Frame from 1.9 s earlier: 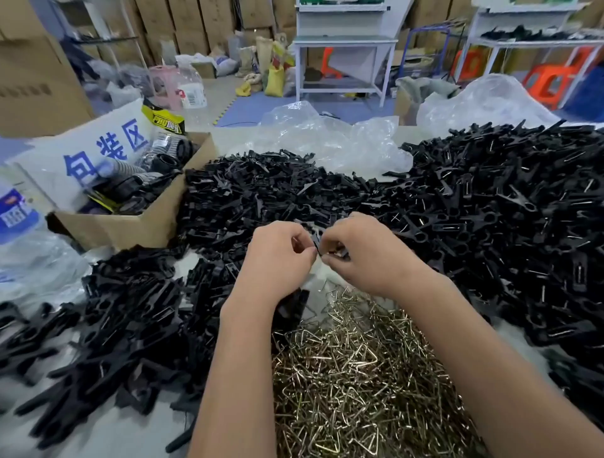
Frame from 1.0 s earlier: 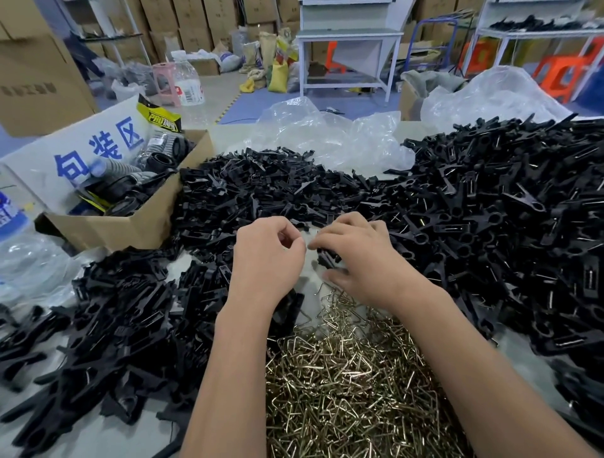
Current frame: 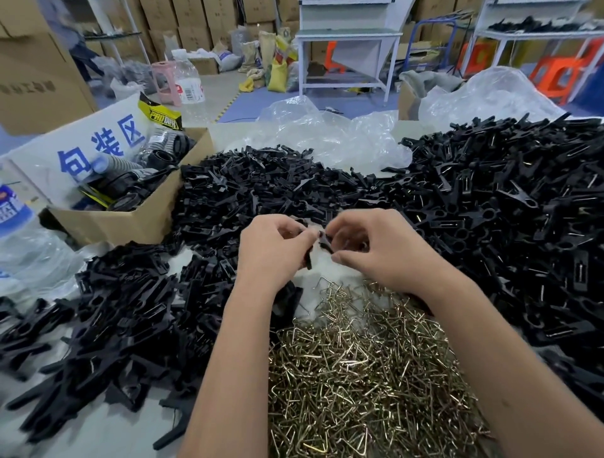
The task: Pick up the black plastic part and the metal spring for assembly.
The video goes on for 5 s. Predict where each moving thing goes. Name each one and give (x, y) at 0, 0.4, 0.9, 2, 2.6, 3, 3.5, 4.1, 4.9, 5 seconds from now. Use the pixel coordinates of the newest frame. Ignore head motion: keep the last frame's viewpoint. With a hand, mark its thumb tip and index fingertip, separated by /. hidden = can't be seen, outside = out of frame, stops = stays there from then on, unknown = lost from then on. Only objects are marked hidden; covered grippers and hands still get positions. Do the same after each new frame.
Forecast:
black plastic clip half: (308, 256) (290, 240) (301, 242) (312, 247) (329, 240) (329, 243) (333, 241) (308, 227) (331, 236) (331, 235)
black plastic clip half: hidden hidden hidden (379, 243) (337, 227) (335, 230) (337, 227) (310, 219) (335, 227) (335, 226)
brass wire spring: hidden hidden hidden hidden hidden hidden hidden (335, 261) (346, 228) (346, 228)
left hand: (314, 229)/(313, 239) (303, 218)/(298, 224) (294, 228)/(304, 218) (308, 235)/(316, 218) (325, 240)/(321, 219) (323, 242)/(322, 223) (332, 239)/(329, 223) (316, 239)/(302, 220) (332, 250)/(324, 228) (332, 251)/(325, 228)
right hand: (332, 256)/(326, 234) (336, 245)/(325, 229) (340, 268)/(319, 257) (405, 234)/(388, 230) (342, 239)/(344, 229) (340, 245)/(339, 235) (342, 239)/(340, 225) (331, 266)/(341, 262) (346, 228)/(352, 228) (344, 229)/(351, 228)

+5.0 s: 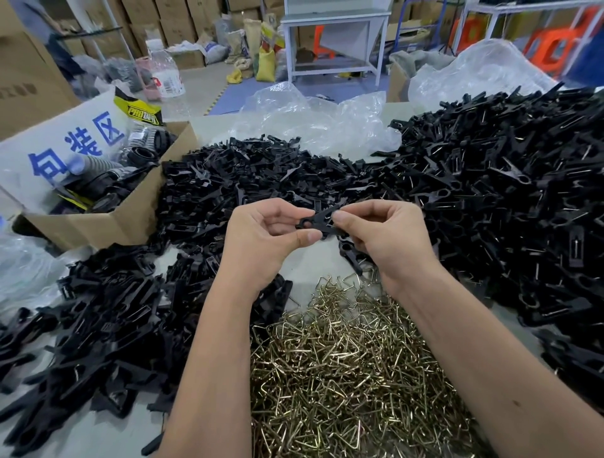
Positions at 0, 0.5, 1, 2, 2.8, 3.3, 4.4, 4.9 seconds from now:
black plastic clip half: (317, 225) (329, 226) (333, 225) hidden hidden hidden hidden hidden
black plastic clip half: (321, 215) (329, 214) (334, 215) hidden hidden hidden hidden hidden
black plastic clip half: hidden hidden hidden (306, 244) (319, 240) (311, 216) (327, 226) (327, 218)
black plastic clip half: hidden hidden hidden hidden (355, 221) (335, 220) stops
left hand: (319, 241)/(311, 218) (329, 238)/(321, 213) (328, 235)/(305, 209) (319, 247)/(325, 226) (319, 267)/(314, 255) (318, 238)/(322, 221) (329, 242)/(337, 230) (320, 235)/(332, 227)
right hand: (331, 218)/(338, 216) (338, 213)/(326, 226) (347, 216)/(315, 210) (346, 223)/(330, 200) (355, 205)/(346, 200) (349, 216)/(334, 205) (337, 225)/(340, 203) (342, 225)/(337, 216)

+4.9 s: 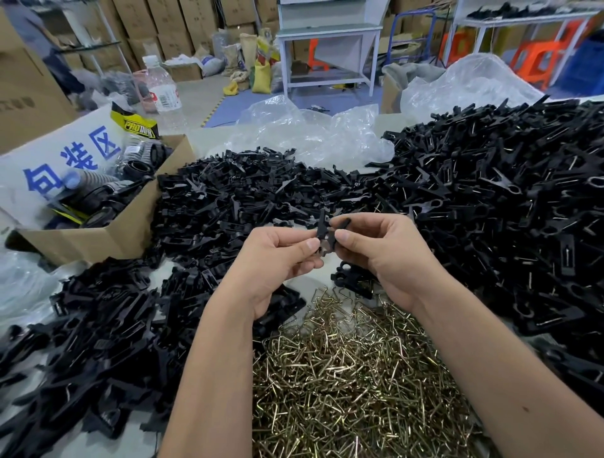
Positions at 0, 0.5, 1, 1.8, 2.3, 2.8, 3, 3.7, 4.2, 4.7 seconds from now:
black plastic clip half: (322, 229) (324, 234) (325, 228) (282, 205) (281, 206) (283, 207) (282, 207) (311, 230) (321, 240) (320, 240)
black plastic clip half: (335, 232) (334, 234) (340, 218) (289, 207) (290, 207) (292, 207) (292, 207) (308, 218) (320, 227) (319, 226)
brass wire spring: hidden hidden hidden hidden (324, 272) (323, 295) (322, 287) (338, 222) (335, 227) (330, 230)
left hand: (315, 247)/(327, 238) (317, 247)/(328, 239) (324, 247)/(327, 233) (288, 225)/(277, 219) (288, 225)/(276, 218) (287, 227)/(275, 220) (288, 229)/(275, 220) (305, 246)/(297, 227) (315, 256)/(310, 236) (316, 254)/(310, 231)
right hand: (337, 236)/(332, 228) (336, 237)/(333, 222) (325, 235)/(323, 227) (328, 312)/(317, 296) (325, 264)/(322, 256) (334, 307)/(320, 292) (318, 275)/(323, 279) (348, 220)/(343, 212) (337, 221)/(335, 221) (328, 229)/(333, 232)

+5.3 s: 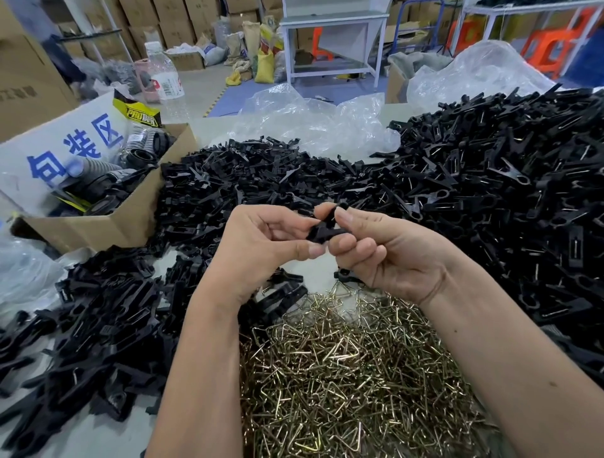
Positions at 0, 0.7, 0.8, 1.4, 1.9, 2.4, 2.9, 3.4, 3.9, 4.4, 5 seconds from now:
black plastic clip half: hidden (285, 279) (288, 269) (293, 226) (292, 221) (288, 223) (308, 219) (310, 222) (315, 223) stops
black plastic clip half: hidden hidden hidden (328, 229) (318, 227) (330, 218) (332, 217) (329, 218) (326, 218) (328, 218) (332, 219)
left hand: (323, 256)/(320, 229) (293, 305)/(293, 273) (296, 289)/(294, 266) (303, 236)/(302, 220) (301, 232)/(296, 221) (287, 211)/(286, 202) (303, 207)/(300, 209) (307, 209)/(302, 208) (314, 221)/(318, 199) (313, 216)/(309, 211) (317, 215)/(314, 209)
right hand: (341, 219)/(318, 216) (322, 244)/(327, 237) (299, 282)/(302, 265) (336, 221)/(333, 226) (330, 229)/(328, 224) (328, 228)/(327, 216) (333, 221)/(327, 205) (331, 218)/(323, 203) (334, 217)/(323, 200) (335, 217)/(328, 201) (336, 216)/(330, 207)

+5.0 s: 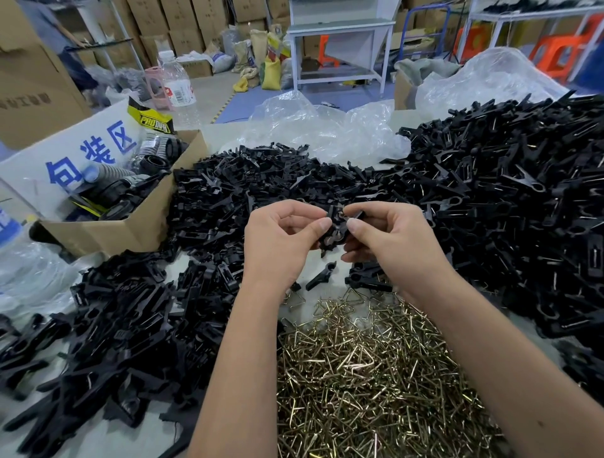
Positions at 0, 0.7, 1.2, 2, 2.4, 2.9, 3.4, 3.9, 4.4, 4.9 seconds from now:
black plastic clip half: (330, 229) (333, 230) (323, 217) (277, 194) (289, 201) (332, 243) (338, 245) (356, 238) (350, 236) (369, 211)
black plastic clip half: (344, 226) (346, 225) (335, 211) (288, 196) (298, 209) (329, 232) (337, 233) (355, 226) (350, 225) (376, 198)
brass wire spring: hidden hidden hidden hidden (304, 288) (342, 235) (346, 238) (362, 229) (357, 229) hidden
left hand: (330, 221)/(326, 216) (334, 220)/(332, 216) (333, 230)/(314, 208) (286, 211)/(270, 202) (298, 223)/(280, 208) (330, 257)/(327, 232) (338, 259)/(333, 234) (359, 253)/(319, 212) (351, 246)/(303, 215) (336, 287)/(323, 251)
right hand: (349, 222)/(342, 213) (347, 223)/(339, 215) (336, 215)/(345, 217) (289, 311)/(278, 289) (302, 288)/(311, 285) (341, 231)/(350, 230) (345, 236)/(355, 236) (361, 216)/(329, 221) (362, 220)/(338, 221) (366, 208)/(349, 201)

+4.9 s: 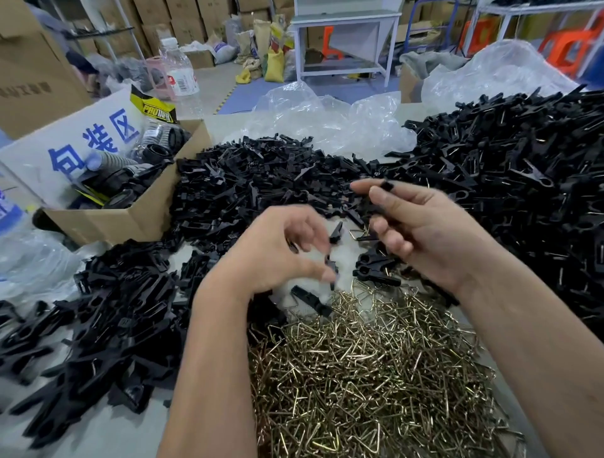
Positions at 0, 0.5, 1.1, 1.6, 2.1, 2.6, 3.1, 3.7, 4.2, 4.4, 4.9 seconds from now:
black plastic clip half: (311, 300) (310, 271) (281, 226) (299, 236) (317, 233) (316, 233) (320, 234) (322, 230) (324, 236) (296, 212) (277, 197)
black plastic clip half: (332, 271) (332, 271) (334, 270) (341, 231) (331, 225) (329, 223) (333, 220) (332, 221) (337, 229) (302, 205) (282, 189)
left hand: (340, 279)/(328, 243) (313, 283)/(307, 270) (309, 239)/(292, 225) (295, 223)/(311, 215) (321, 239)/(322, 215) (323, 238)/(319, 212) (327, 239)/(322, 214) (330, 237)/(322, 210) (321, 229)/(325, 210) (295, 211)/(285, 200) (282, 203)/(267, 194)
right hand: (372, 199)/(355, 193) (338, 235)/(341, 232) (330, 274)/(326, 268) (347, 227)/(337, 218) (339, 224)/(329, 216) (339, 223)/(331, 217) (343, 220)/(334, 216) (341, 219)/(334, 213) (338, 224)/(330, 221) (329, 225)/(332, 226) (296, 303)/(297, 300)

